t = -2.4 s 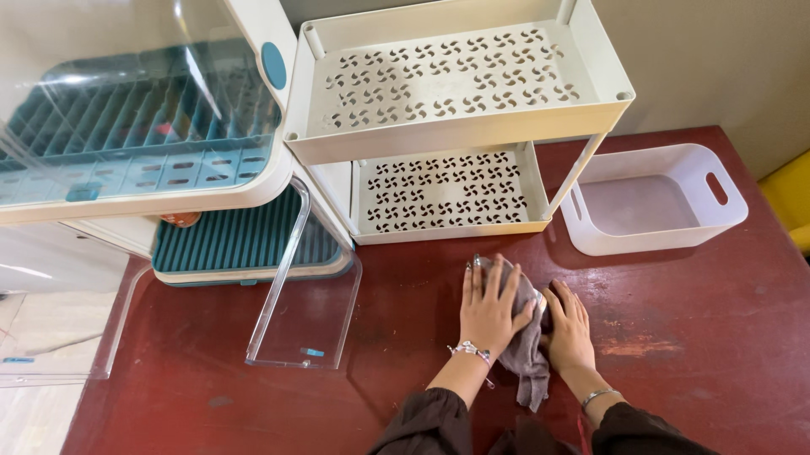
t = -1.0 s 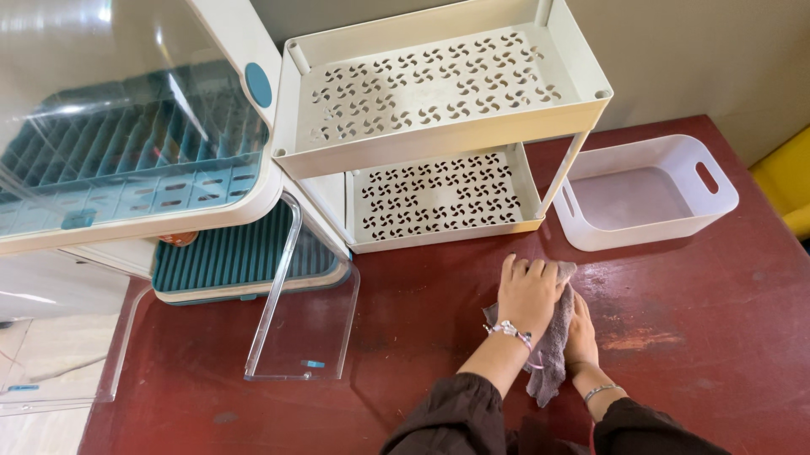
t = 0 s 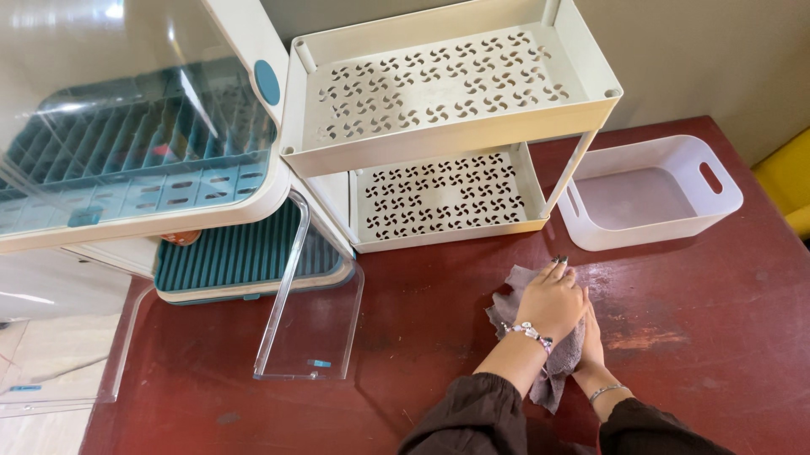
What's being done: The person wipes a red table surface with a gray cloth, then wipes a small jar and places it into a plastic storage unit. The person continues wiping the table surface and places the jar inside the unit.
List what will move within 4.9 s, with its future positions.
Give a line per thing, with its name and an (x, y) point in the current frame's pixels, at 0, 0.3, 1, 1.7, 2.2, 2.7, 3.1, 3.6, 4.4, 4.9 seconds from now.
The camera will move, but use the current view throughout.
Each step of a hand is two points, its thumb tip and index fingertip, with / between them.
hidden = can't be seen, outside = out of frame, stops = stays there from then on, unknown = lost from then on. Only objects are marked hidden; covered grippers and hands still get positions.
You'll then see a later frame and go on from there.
gray cloth: (547, 346) (550, 347) (529, 327) (550, 345) (542, 314) (558, 333) (554, 330) (558, 327) stops
left hand: (586, 290)/(571, 282) (584, 292)/(577, 268) (587, 323)/(580, 276) (582, 307)/(563, 256) (555, 336)/(549, 300) (569, 288)/(559, 259) (569, 331)/(577, 303) (560, 286)/(555, 265) (570, 295)/(564, 281) (565, 307)/(561, 285)
right hand: (588, 304)/(578, 289) (562, 309)/(574, 286) (571, 305)/(565, 286) (578, 301)/(565, 291) (559, 306)/(560, 285) (560, 297)/(562, 281) (554, 298)/(566, 280) (540, 325)/(548, 288) (550, 335)/(545, 298) (544, 331)/(548, 297)

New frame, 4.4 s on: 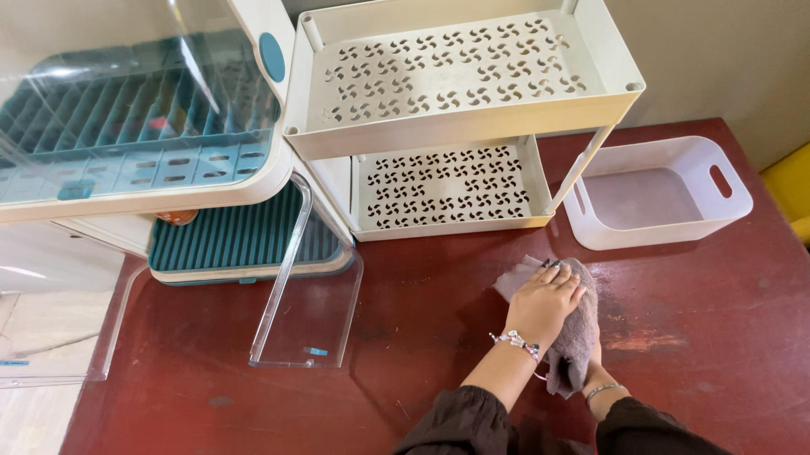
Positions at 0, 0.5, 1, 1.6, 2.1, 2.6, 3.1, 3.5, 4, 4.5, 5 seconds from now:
gray cloth: (567, 326) (567, 326) (568, 328) (499, 307) (531, 333) (564, 346) (551, 347) (521, 339) (557, 341) (581, 364) (588, 355)
glass jar with red label and silver lid: hidden hidden hidden (572, 310) (589, 318) (652, 286) (647, 319) (614, 338) (641, 345) (653, 321) (661, 321)
left hand: (578, 293)/(572, 279) (573, 305)/(569, 283) (588, 323)/(569, 276) (459, 288)/(476, 281) (516, 312)/(542, 284) (594, 393)/(564, 323) (536, 333)/(572, 321) (537, 328)/(537, 285) (589, 351)/(565, 305) (625, 414)/(597, 346) (630, 386)/(597, 323)
right hand: (553, 333)/(549, 295) (546, 329)/(552, 295) (548, 352)/(548, 315) (555, 327)/(565, 306) (580, 336)/(593, 290) (622, 317)/(662, 275) (618, 360)/(704, 281) (586, 384)/(639, 295) (608, 385)/(666, 302) (653, 366)/(683, 274) (639, 346)/(680, 276)

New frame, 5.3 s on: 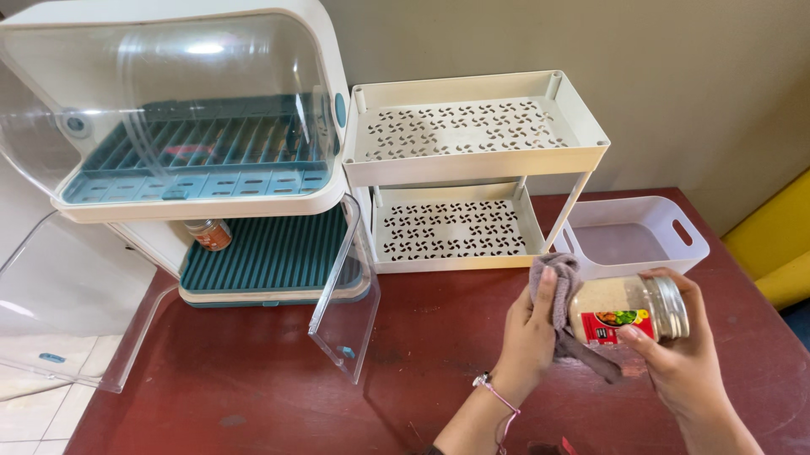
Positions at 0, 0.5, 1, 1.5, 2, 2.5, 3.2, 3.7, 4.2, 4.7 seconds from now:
gray cloth: (561, 303) (558, 344) (549, 336) (568, 352) (542, 352) (529, 339) (561, 342) (556, 348) stops
glass jar with red label and silver lid: (625, 310) (614, 313) (609, 311) (606, 317) (588, 325) (586, 328) (603, 308) (602, 319) (597, 320) (608, 327)
left hand: (551, 270)/(575, 274) (529, 293)/(566, 304) (508, 294)/(558, 298) (546, 313)/(578, 327) (514, 316)/(552, 325) (502, 312)/(539, 311) (536, 317)/(572, 315) (541, 327)/(546, 302) (541, 335)/(544, 313) (543, 338)/(568, 339)
right hand: (622, 329)/(652, 277) (612, 348)/(641, 280) (606, 341)/(636, 279) (604, 350)/(635, 281) (578, 357)/(613, 284) (577, 351)/(598, 287) (601, 322)/(627, 278) (611, 312)/(611, 288) (613, 308)/(607, 284) (621, 331)/(627, 293)

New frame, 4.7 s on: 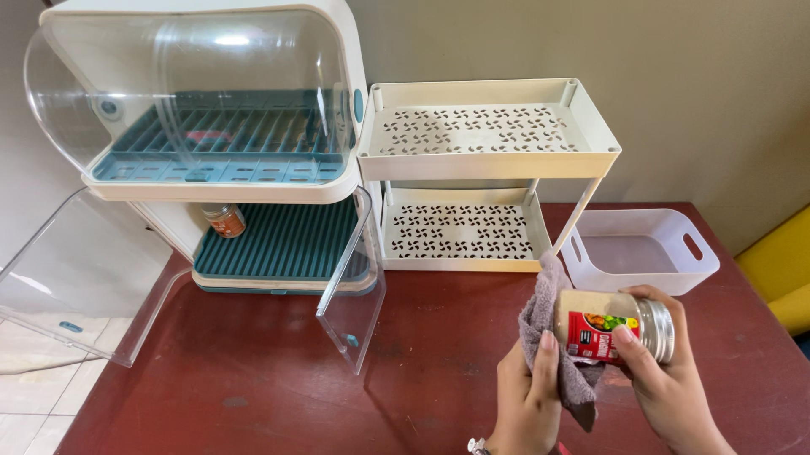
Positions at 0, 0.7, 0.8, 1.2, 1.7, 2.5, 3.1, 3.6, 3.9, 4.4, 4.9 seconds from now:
gray cloth: (557, 344) (559, 281) (561, 263) (567, 252) (550, 311) (541, 323) (605, 276) (583, 354) (590, 350) (578, 322) (561, 322)
glass jar with red label and silver lid: (613, 327) (594, 254) (598, 240) (599, 218) (559, 259) (592, 275) (626, 303) (596, 341) (596, 340) (588, 339) (581, 338)
left hand: (546, 333)/(572, 335) (548, 228)/(564, 240) (560, 238)/(555, 219) (573, 260)/(564, 208) (494, 255)/(535, 257) (517, 281)/(544, 285) (629, 301)/(637, 276) (602, 332)/(576, 315) (594, 321)/(582, 308) (620, 334)/(601, 300) (590, 311)/(569, 306)
right hand: (625, 331)/(633, 295) (582, 260)/(605, 230) (585, 240)/(607, 213) (588, 214)/(608, 193) (551, 271)/(584, 225) (586, 285)/(644, 246) (593, 319)/(654, 243) (589, 354)/(616, 287) (585, 360)/(598, 303) (574, 348)/(575, 326) (574, 362)/(582, 333)

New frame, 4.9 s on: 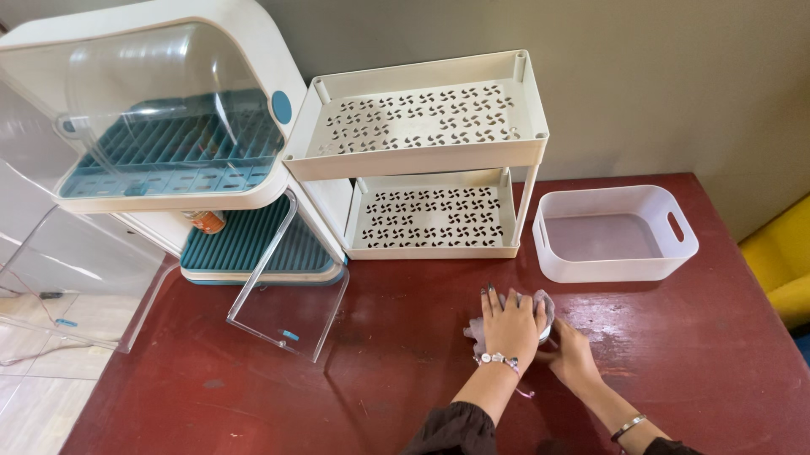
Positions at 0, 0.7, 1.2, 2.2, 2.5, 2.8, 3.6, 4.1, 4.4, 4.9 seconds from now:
gray cloth: (513, 316) (515, 328) (507, 337) (528, 342) (533, 345) (525, 346) (545, 385) (600, 420) (613, 421) (609, 433)
left hand: (540, 305)/(524, 298) (559, 334)/(538, 298) (559, 319)/(536, 297) (548, 327)/(532, 292) (545, 325)/(532, 303) (530, 316)/(524, 317) (561, 353)/(552, 352) (632, 385)/(623, 377) (636, 386)/(629, 375) (646, 402)/(617, 389)
right hand: (535, 353)/(546, 323) (558, 346)/(555, 330) (549, 342)/(553, 323) (551, 350)/(546, 323) (553, 350)/(545, 321) (531, 364)/(540, 329) (560, 398)/(569, 360) (612, 442)/(644, 409) outside/(652, 429) outside

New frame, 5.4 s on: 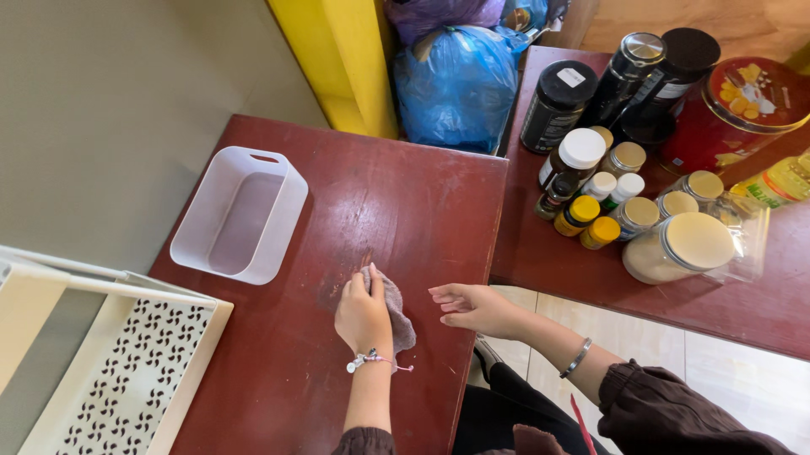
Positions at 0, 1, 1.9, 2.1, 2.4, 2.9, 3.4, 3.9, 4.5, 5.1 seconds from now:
gray cloth: (394, 311) (363, 311) (277, 327) (305, 328) (309, 330) (319, 308) (324, 335) (325, 309) (325, 335) (326, 315)
left hand: (372, 268)/(368, 285) (391, 302)/(375, 280) (305, 326)/(272, 322) (356, 330)/(326, 322) (344, 326)/(337, 337) (323, 309)/(321, 317) (359, 335)/(340, 339) (347, 300)/(334, 302) (364, 334)/(336, 328) (334, 312)/(322, 315)
right hand: (445, 319)/(432, 293) (403, 318)/(380, 284) (370, 353)/(331, 315) (356, 331)/(333, 321) (342, 312)/(331, 321) (368, 354)/(331, 310) (368, 311)/(346, 307) (374, 320)/(352, 305) (371, 312)/(353, 311) (371, 349)/(349, 323)

